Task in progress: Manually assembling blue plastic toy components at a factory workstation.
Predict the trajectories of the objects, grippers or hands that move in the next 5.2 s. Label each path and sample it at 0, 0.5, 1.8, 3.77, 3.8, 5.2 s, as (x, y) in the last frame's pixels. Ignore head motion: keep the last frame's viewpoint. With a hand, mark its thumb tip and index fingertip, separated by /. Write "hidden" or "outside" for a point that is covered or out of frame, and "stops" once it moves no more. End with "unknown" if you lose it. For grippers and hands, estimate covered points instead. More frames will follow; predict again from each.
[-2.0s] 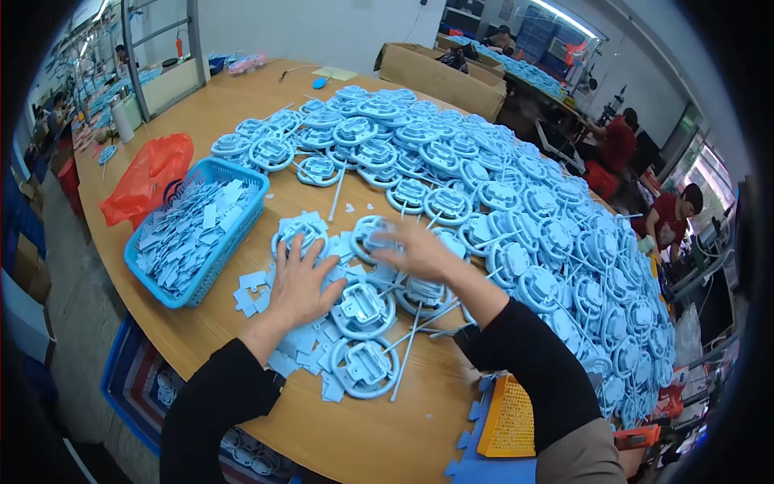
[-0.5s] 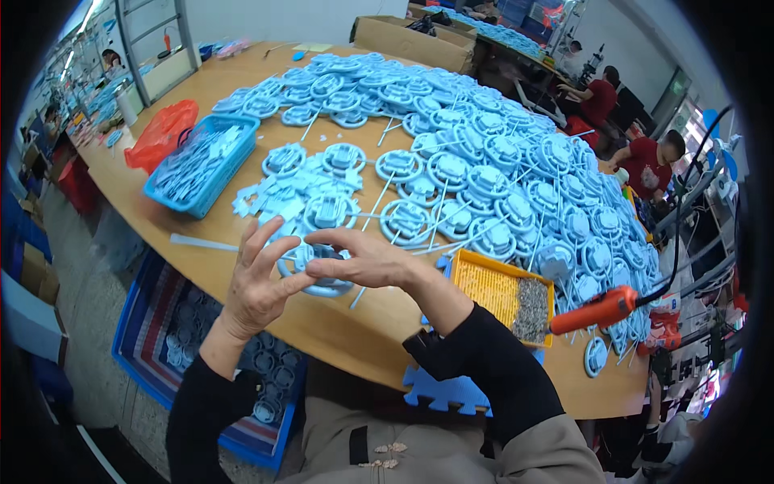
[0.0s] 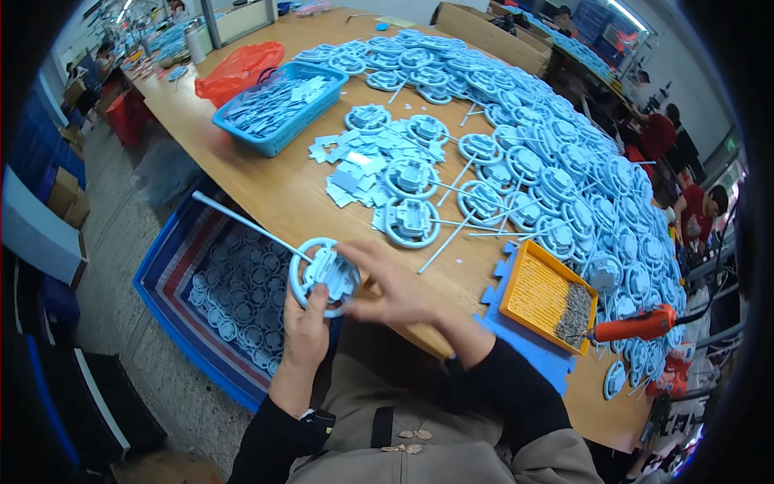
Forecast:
blue plastic ring with stick: (324, 277) (294, 245) (421, 216) (526, 200) (526, 200) (418, 204)
small blue cover plate: hidden hidden (423, 219) (557, 253) (557, 253) (474, 236)
left hand: (321, 284)/(315, 252) (290, 250)/(297, 227) (434, 240)/(425, 198) (198, 444)/(161, 370) (277, 461)/(228, 307) (425, 207)/(420, 206)
right hand: (348, 303)/(341, 248) (357, 165)/(358, 165) (448, 223)/(447, 217) (634, 365)/(676, 287) (643, 346)/(681, 268) (488, 247)/(494, 238)

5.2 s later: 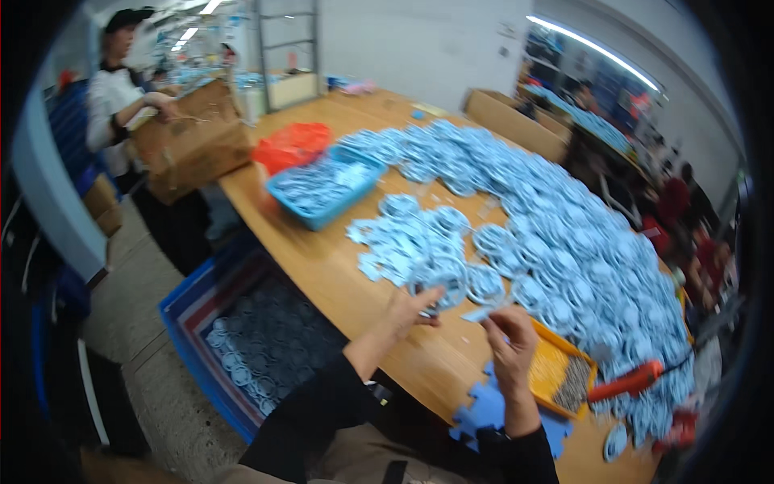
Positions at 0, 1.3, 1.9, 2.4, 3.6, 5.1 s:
blue plastic ring with stick: (437, 288) (458, 331) (532, 291) hidden hidden hidden
blue plastic ring with stick: hidden hidden (448, 265) (448, 265) (376, 278) (398, 283)
small blue cover plate: (476, 315) (462, 333) (530, 291) hidden hidden hidden
left hand: (441, 290)/(438, 289) (455, 339)/(459, 311) (438, 318)/(424, 294) (428, 302)/(422, 290) (361, 270)/(368, 259) (399, 295)/(393, 271)
right hand: (488, 324)/(492, 317) (476, 336)/(482, 327) (541, 304)/(540, 300) (485, 299)/(489, 289) (468, 286)/(470, 273) (405, 296)/(422, 294)

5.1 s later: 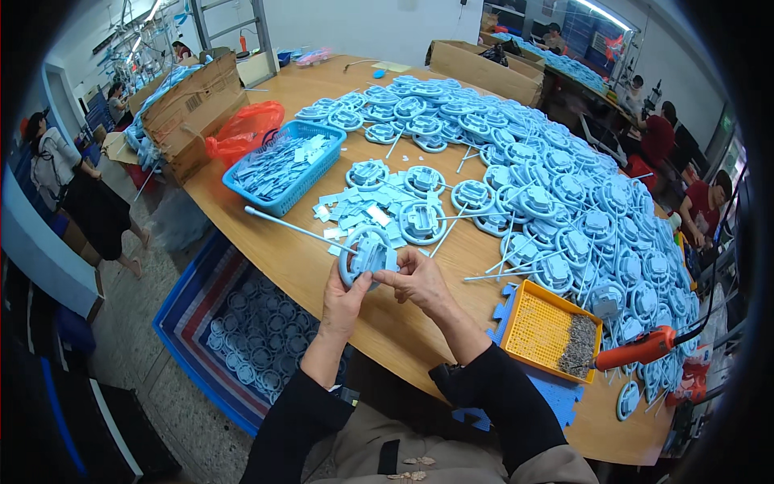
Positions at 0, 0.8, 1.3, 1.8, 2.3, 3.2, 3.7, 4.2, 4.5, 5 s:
orange electric screwdriver: (637, 350) (637, 350) (637, 350) (637, 350) (637, 350) (630, 319) (665, 340) (661, 328) (667, 317) (667, 314)
blue plastic ring with stick: (368, 258) (379, 268) (380, 274) (396, 271) (463, 282) hidden hidden hidden hidden hidden
small blue cover plate: (387, 259) (389, 270) (386, 273) (405, 273) (475, 287) hidden hidden hidden hidden hidden
left hand: (368, 274)/(359, 247) (387, 290)/(374, 260) (388, 290)/(377, 258) (402, 291)/(393, 256) (475, 295)/(469, 260) (593, 347)/(610, 331) (567, 360)/(573, 339) (569, 380)/(559, 370) (566, 367)/(570, 340) (576, 366)/(578, 338)
right hand: (376, 273)/(396, 268) (402, 270)/(399, 274) (397, 275)/(402, 257) (424, 272)/(433, 261) (488, 287)/(490, 281) (596, 324)/(599, 298) (632, 349)/(638, 320) (627, 346)/(633, 317) (635, 332)/(640, 309) (637, 328)/(642, 305)

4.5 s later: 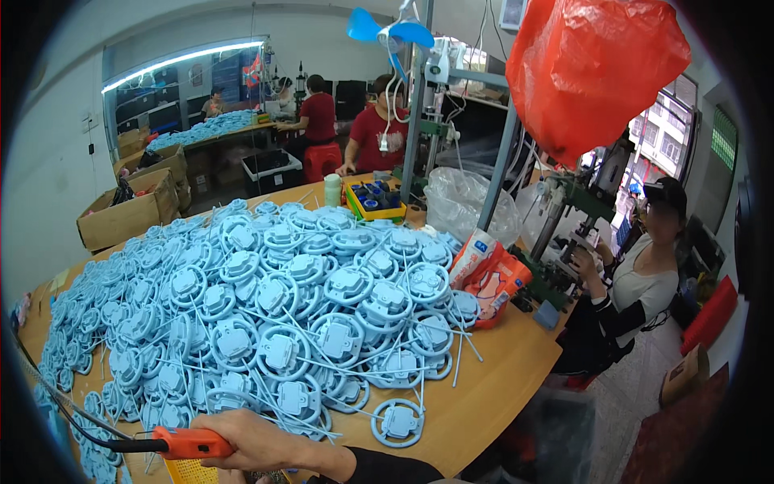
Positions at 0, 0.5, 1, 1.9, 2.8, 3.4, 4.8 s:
orange electric screwdriver: (196, 443) (197, 436) (200, 431) (214, 395) (241, 380) (243, 377) (270, 418)
left hand: (264, 481)/(243, 459) (278, 470)/(255, 446) (283, 469)/(261, 445) (201, 440)/(171, 415) (255, 330)/(295, 320) (250, 319)/(266, 314) unknown
right hand: (211, 462)/(199, 434) (213, 455)/(201, 425) (215, 451)/(204, 423) (226, 416)/(227, 338) (246, 397)/(264, 311) (242, 395)/(265, 306) (256, 441)/(255, 391)

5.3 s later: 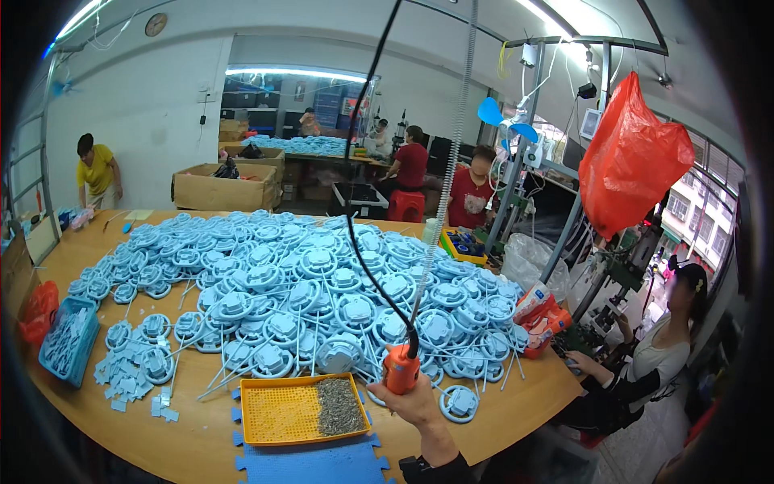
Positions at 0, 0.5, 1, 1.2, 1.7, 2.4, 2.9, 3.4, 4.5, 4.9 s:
orange electric screwdriver: (400, 371) (399, 374) (390, 383) (390, 383) (392, 383) (389, 382) (379, 414) (327, 430) (353, 434) (327, 421)
right hand: (371, 386)/(384, 368) (367, 392)/(382, 368) (364, 401)/(375, 386) (363, 402)/(375, 390) (367, 399)/(376, 390) (365, 404)/(376, 381) (354, 438)/(363, 413) (312, 461)/(318, 423) (385, 409)/(393, 385) (439, 341)/(492, 293)

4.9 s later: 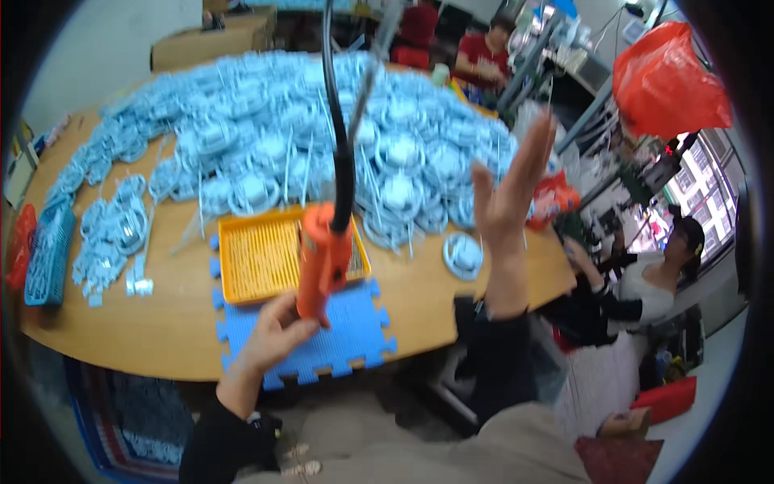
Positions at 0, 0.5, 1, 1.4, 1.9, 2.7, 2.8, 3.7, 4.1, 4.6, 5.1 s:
orange electric screwdriver: (321, 264) (326, 289) (342, 301) (367, 265) (342, 261) (356, 238) (349, 233) (357, 217) stops
blue plastic ring with stick: (164, 179) (164, 179) (164, 179) (164, 179) (164, 179) (164, 179) (164, 179) (164, 179) (172, 184) (102, 115) (112, 316)
blue plastic ring with cover plate: (334, 185) (328, 188) (352, 69) hidden hidden hidden hidden hidden hidden hidden hidden
left hand: (319, 326)/(321, 303) (320, 348)/(321, 323) (331, 361)/(332, 334) (347, 335)/(349, 301) (324, 311)/(330, 296) (332, 311)/(335, 280) (326, 310)/(331, 281) (172, 226)/(159, 210) (177, 180)/(162, 185) (100, 125)/(94, 112) (125, 331)/(103, 299)
right hand: (469, 163)/(537, 120) (331, 196)/(334, 162) (332, 99)/(371, 80) (367, 239)/(368, 226) (348, 295)/(350, 254) (471, 131)/(513, 101) (419, 175)/(427, 141) (380, 284)/(393, 240) (329, 371)/(310, 340) (308, 302)/(318, 261) (150, 290)/(148, 276)

